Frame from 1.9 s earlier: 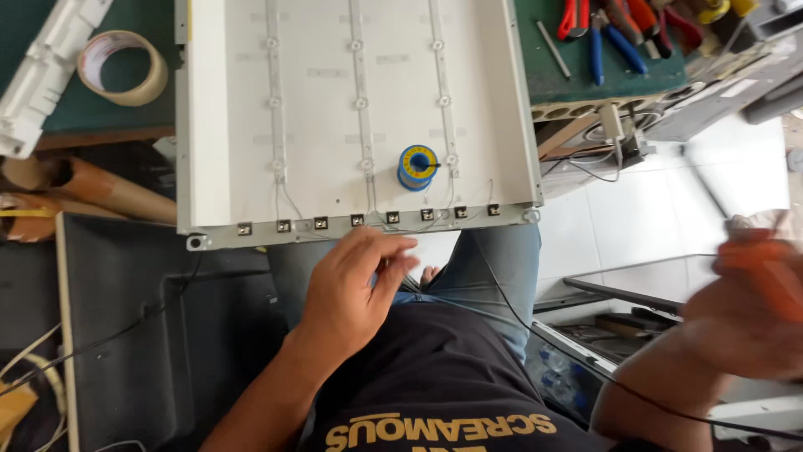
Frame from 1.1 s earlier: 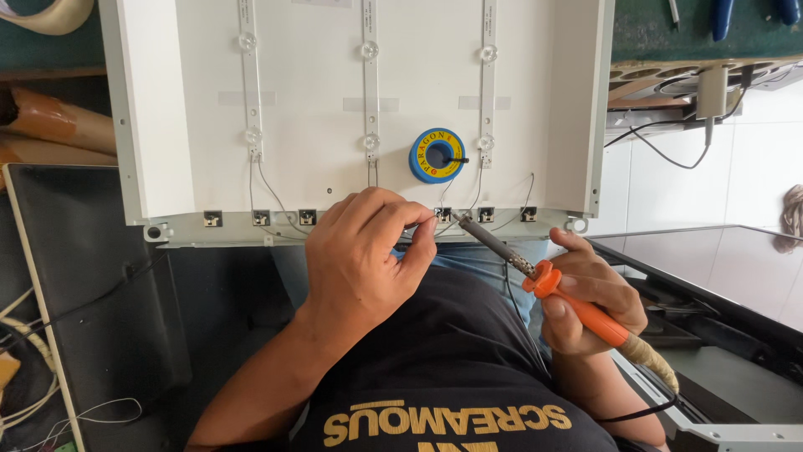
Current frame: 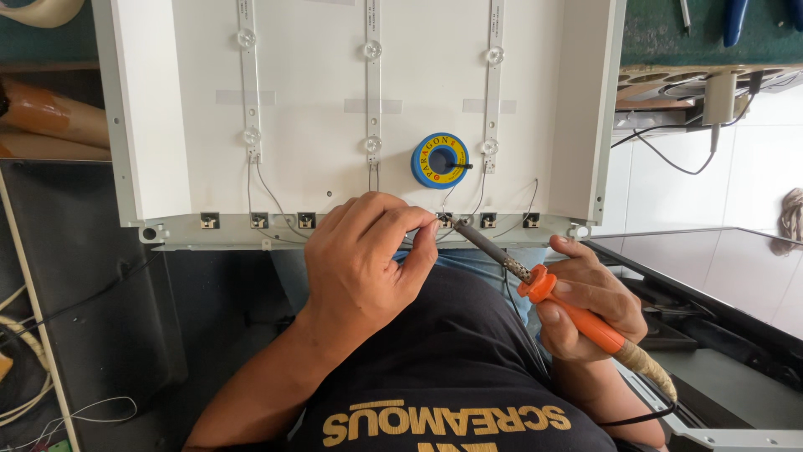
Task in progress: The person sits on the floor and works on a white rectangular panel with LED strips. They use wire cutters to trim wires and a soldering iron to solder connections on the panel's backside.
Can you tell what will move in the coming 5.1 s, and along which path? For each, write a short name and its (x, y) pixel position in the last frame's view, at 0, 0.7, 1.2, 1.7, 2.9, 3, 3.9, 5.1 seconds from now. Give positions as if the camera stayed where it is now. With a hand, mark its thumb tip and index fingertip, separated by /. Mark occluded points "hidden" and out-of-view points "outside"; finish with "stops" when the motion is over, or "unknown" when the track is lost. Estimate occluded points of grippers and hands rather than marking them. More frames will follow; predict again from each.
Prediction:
orange-handled soldering iron: (540, 284) (535, 285) (536, 286) (534, 284) outside outside (685, 181) (732, 192)
thin gray wire: hidden hidden hidden hidden hidden hidden (422, 259) (523, 190)
left hand: (431, 227)/(427, 226) (429, 226)/(424, 227) (429, 227)/(424, 228) (429, 225)/(424, 226) (422, 226)/(423, 228) (430, 226)/(430, 226) (347, 256)/(359, 260) (520, 199)/(508, 218)
right hand: (542, 311)/(556, 301) (536, 311)/(550, 300) (536, 312)/(551, 301) (536, 311)/(551, 301) outside outside (722, 231)/(698, 220) (792, 251)/(759, 223)

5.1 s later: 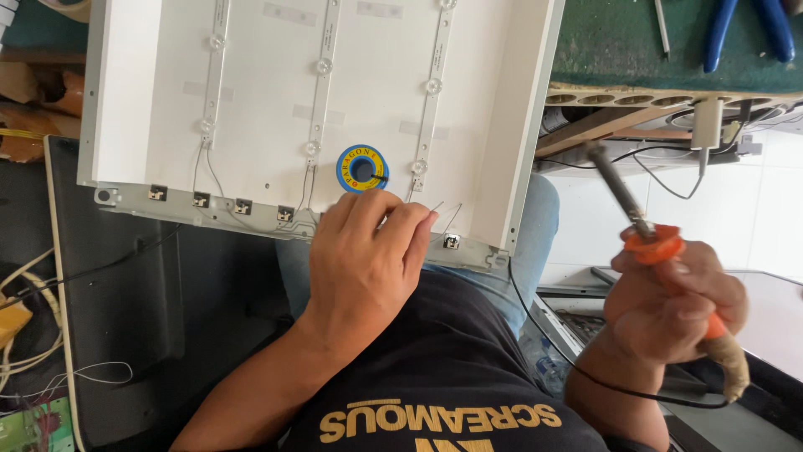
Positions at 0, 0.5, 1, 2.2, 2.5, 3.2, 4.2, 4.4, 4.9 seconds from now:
orange-handled soldering iron: (655, 245) (556, 236) (524, 227) (519, 217) (517, 217) (517, 218) (533, 216) (587, 230) (600, 253)
thin gray wire: (435, 207) (419, 194) (419, 192) (419, 190) (418, 190) (418, 190) (420, 190) (417, 198) (409, 218)
left hand: (431, 215)/(418, 231) (414, 203)/(401, 238) (411, 205)/(402, 234) (413, 201)/(403, 230) (414, 198)/(403, 230) (415, 199)/(402, 231) (416, 202)/(403, 230) (420, 213)/(415, 207) (415, 243)/(413, 221)
right hand: (701, 312)/(678, 280) (588, 280)/(593, 252) (544, 247)/(552, 230) (539, 229)/(546, 218) (539, 228)/(544, 217) (539, 229)/(544, 218) (562, 226)/(563, 221) (624, 248)/(613, 244) (614, 267)/(610, 272)

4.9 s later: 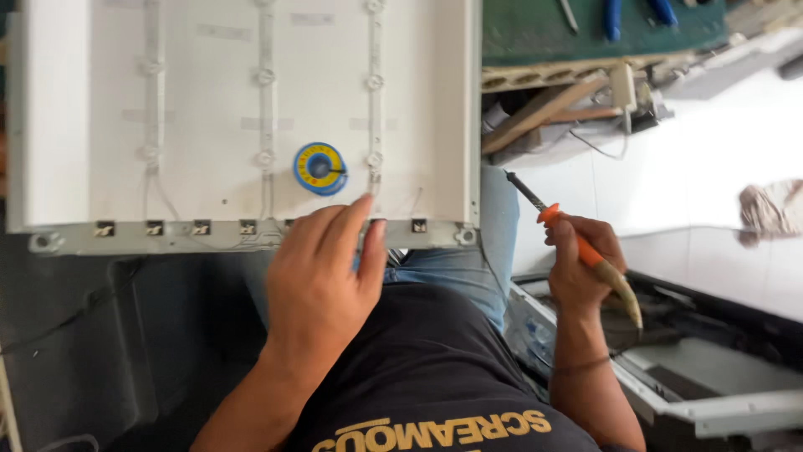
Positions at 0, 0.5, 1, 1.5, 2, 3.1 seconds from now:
orange-handled soldering iron: (552, 217) (476, 313) (453, 319) (442, 319) (476, 278) (471, 286)
thin gray wire: (369, 214) (366, 235) (366, 235) (366, 235) (366, 232) (369, 229)
left hand: (377, 228)/(372, 207) (380, 328)/(390, 300) (371, 318)/(384, 294) (378, 283)/(371, 280) (388, 302)/(383, 291) (371, 283)/(387, 268)
right hand: (567, 226)/(565, 232) (484, 335)/(495, 323) (453, 347)/(461, 350) (470, 368)/(450, 354) (499, 290)/(498, 290) (482, 313)/(493, 297)

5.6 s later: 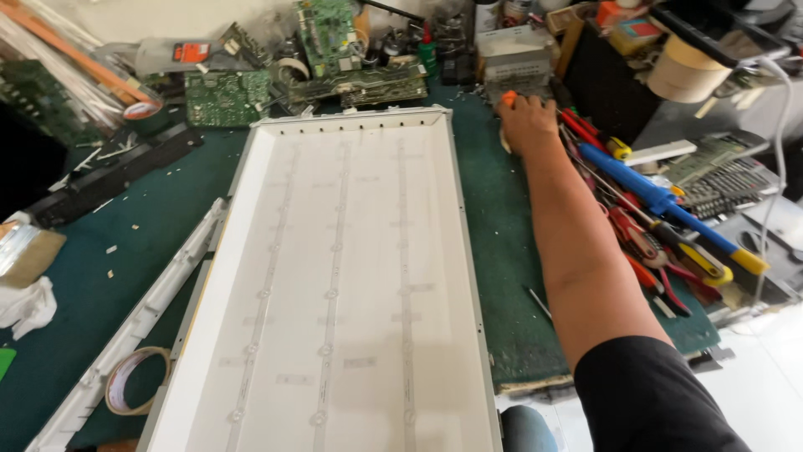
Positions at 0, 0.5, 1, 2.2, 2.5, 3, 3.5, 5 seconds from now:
orange-handled soldering iron: (508, 100) (505, 100) hidden hidden hidden (480, 158) (480, 158) hidden
roll of beige tape: (138, 380) (138, 380) (138, 380) (138, 380) (138, 380) (152, 378) outside outside

